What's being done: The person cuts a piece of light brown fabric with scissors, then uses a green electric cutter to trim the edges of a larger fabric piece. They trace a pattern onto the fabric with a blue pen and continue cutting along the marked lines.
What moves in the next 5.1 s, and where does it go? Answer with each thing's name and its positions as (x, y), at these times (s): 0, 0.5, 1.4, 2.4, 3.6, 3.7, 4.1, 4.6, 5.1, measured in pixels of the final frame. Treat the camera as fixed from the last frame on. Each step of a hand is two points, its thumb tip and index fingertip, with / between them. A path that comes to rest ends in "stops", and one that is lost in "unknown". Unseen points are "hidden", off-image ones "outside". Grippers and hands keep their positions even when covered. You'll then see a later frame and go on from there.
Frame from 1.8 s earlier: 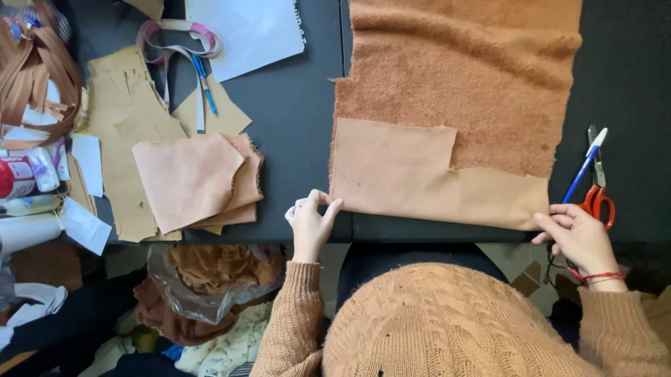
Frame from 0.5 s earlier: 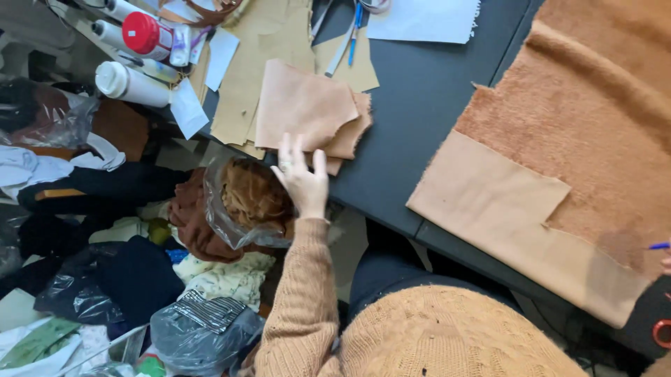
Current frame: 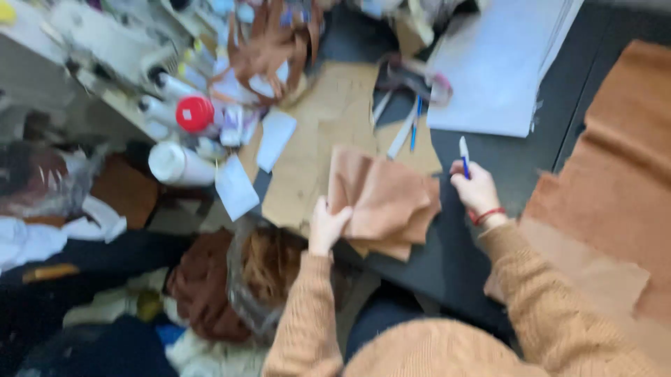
large light brown fleece fabric: (603, 209) (603, 209) (603, 209) (603, 209) (648, 269) (659, 267) (656, 255) (662, 254) outside
stack of cut tan fabric pieces: (381, 199) (382, 210) (350, 210) (353, 199) stops
rectangular cardboard pattern: (411, 147) (411, 147) (415, 172) (474, 194) (546, 295) (546, 295) (546, 295) (557, 259) (552, 258)
blue pen with white cap: (464, 159) (423, 166) (457, 163) (530, 215) (643, 302) (648, 301) outside (613, 295) (593, 291)
light blue pen with orange label: (415, 126) (415, 126) (435, 142) (488, 155) stops
left hand: (349, 211)/(335, 207) (351, 220)/(336, 216) (316, 218)/(306, 213) (422, 224)/(427, 209) (518, 247)/(515, 231) (522, 246)/(518, 237) (525, 227)/(532, 211) (509, 276)/(501, 269) (498, 274)/(487, 268)
right hand: (457, 178)/(453, 171) (415, 179)/(414, 183) (443, 188)/(464, 178) (503, 223)/(515, 220) (601, 308)/(618, 301) (618, 308)/(628, 305) (641, 290)/(653, 288) (572, 295)/(593, 285) (554, 292)/(571, 283)

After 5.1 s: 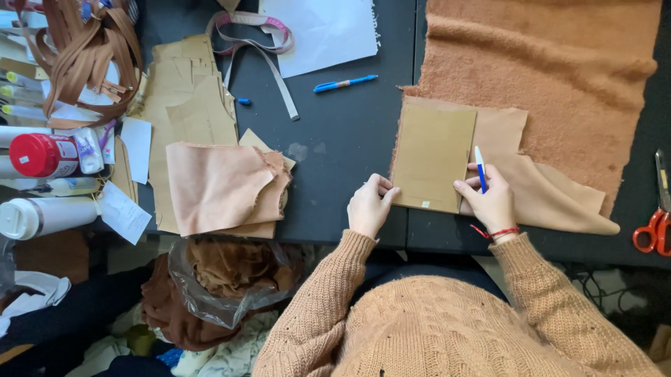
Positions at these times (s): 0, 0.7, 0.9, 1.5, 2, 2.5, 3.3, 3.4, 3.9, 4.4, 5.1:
rectangular cardboard pattern: (433, 157) (431, 153) (431, 153) (431, 153) (431, 153) (440, 147) (646, 189) (647, 205) (652, 365) hidden hidden
blue pen with white cap: (480, 170) (490, 141) (483, 143) (514, 181) (469, 108) (582, 108) (562, 110) stops
left hand: (397, 192)/(388, 190) (435, 202)/(455, 130) (438, 202)/(456, 131) (441, 201)/(458, 131) (438, 188)/(451, 127) (432, 207)/(450, 140) (590, 231)/(594, 201) (588, 223)/(597, 215) (592, 241)/(607, 236) (607, 265)/(621, 259) (437, 239)/(443, 235)
right hand: (455, 184)/(467, 169) (483, 138)/(482, 128) (478, 141)/(477, 129) (495, 177)/(494, 172) (456, 106)/(456, 101) (578, 100)/(570, 113) (577, 208)/(571, 196) (608, 237)/(610, 225) (580, 366)/(575, 359) outside outside

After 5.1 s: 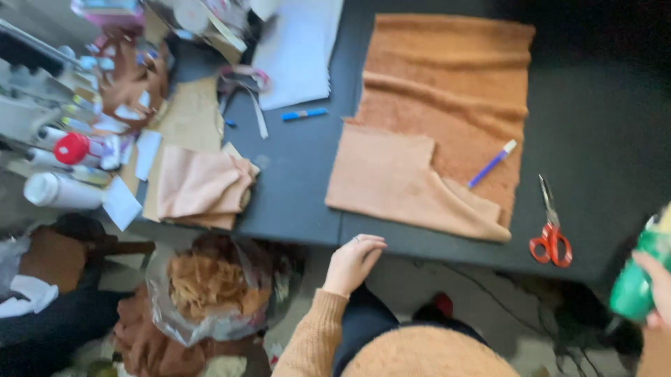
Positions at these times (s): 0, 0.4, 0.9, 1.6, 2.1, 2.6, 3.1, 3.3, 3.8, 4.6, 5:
green electric fabric cutter: (642, 270) (474, 259) (396, 266) (372, 232) (366, 213) (364, 190) (377, 180) (377, 172) (379, 153) (394, 141) (440, 145)
left hand: (379, 252)/(384, 249) (349, 203)/(353, 196) (355, 213)/(365, 192) (368, 216)/(376, 196) (366, 219)/(373, 202) (366, 220)/(372, 201) (367, 219)/(372, 201) (364, 218)/(374, 200) (362, 213)/(371, 194) (360, 210)/(368, 196) (353, 200)/(357, 194)
right hand: (636, 315)/(653, 311) (476, 291)/(473, 266) (398, 287)/(412, 274) (375, 247)/(398, 250) (371, 229)/(393, 235) (366, 205)/(390, 212) (383, 195)/(400, 198) (389, 188)/(397, 187) (391, 167)/(398, 167) (403, 151)/(410, 157) (454, 168)/(456, 150)

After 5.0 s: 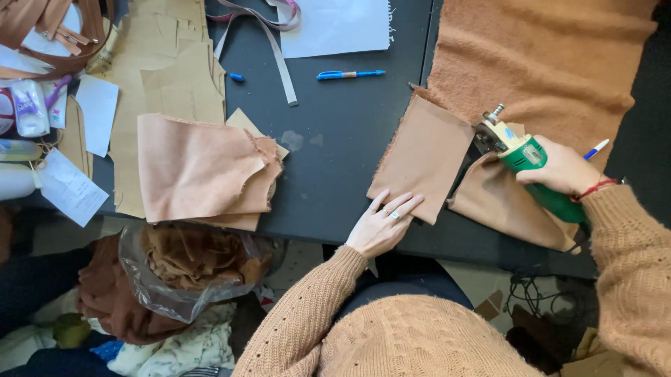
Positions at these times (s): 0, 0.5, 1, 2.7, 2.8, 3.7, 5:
green electric fabric cutter: (527, 162) (531, 139) (520, 134) (454, 130) (483, 142) hidden hidden
folded rectangular tan fabric piece: (423, 157) (424, 162) (423, 162) (422, 188) (417, 187) (414, 193) (452, 145)
left hand: (405, 221)/(410, 213) (412, 227)/(420, 216) (410, 224)/(421, 215) (410, 237)/(414, 234) (401, 241)/(405, 238) (392, 240)/(403, 239) (231, 192)/(229, 176)
right hand: (525, 179)/(526, 150) (539, 164)/(523, 133) (532, 159)/(511, 126) (455, 148)/(451, 116) (483, 164)/(484, 124) unknown

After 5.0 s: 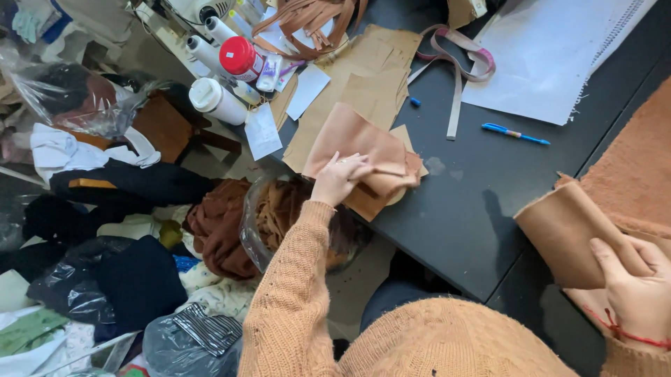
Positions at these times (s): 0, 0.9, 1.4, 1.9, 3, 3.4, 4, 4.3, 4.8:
stack of cut tan fabric pieces: (362, 155) (371, 159) (372, 170) (522, 212) (502, 204) (508, 207) stops
roll of masking tape: hidden hidden hidden hidden (392, 180) (394, 182) (541, 285) (556, 295) (558, 294)
left hand: (359, 176)/(365, 163) (356, 199)/(365, 171) (346, 162)/(332, 154) (450, 189)/(452, 168) (470, 192)/(468, 175) (397, 199)/(391, 187) (497, 295)/(494, 287) (517, 309)/(510, 298) (518, 310)/(512, 299)
right hand: (602, 244)/(614, 238) (498, 216)/(495, 214) unknown

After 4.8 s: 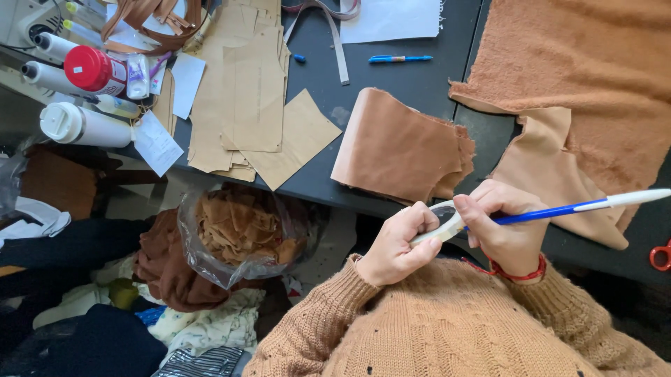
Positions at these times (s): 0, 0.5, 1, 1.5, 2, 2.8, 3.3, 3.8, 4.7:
stack of cut tan fabric pieces: (401, 145) (401, 145) (401, 145) (401, 145) (401, 145) (387, 180) (357, 240) (367, 334) outside
blue pen with white cap: (575, 208) (587, 222) (468, 247) (469, 235) (471, 245) (467, 159) (480, 145) hidden hidden
roll of masking tape: (440, 222) (430, 212) (401, 199) (408, 196) (321, 156) (218, 224) (218, 224) hidden hidden
small piece of masking tape: hidden hidden hidden hidden (416, 212) (384, 189) (370, 245) (361, 317) outside
left hand: (436, 243)/(430, 234) (428, 237)/(423, 227) (427, 221)/(412, 212) (421, 203)/(428, 180) (336, 162)/(339, 152) (365, 183)/(341, 177) (338, 265)/(328, 249) (358, 344)/(368, 337) outside
right hand: (461, 203)/(472, 220) (480, 196)/(483, 193) (430, 201)/(432, 200) (438, 188)/(440, 201) (423, 201)/(422, 209) (471, 167)/(483, 161) (469, 173)/(467, 163) (453, 226)/(441, 213) (496, 227)/(478, 216)

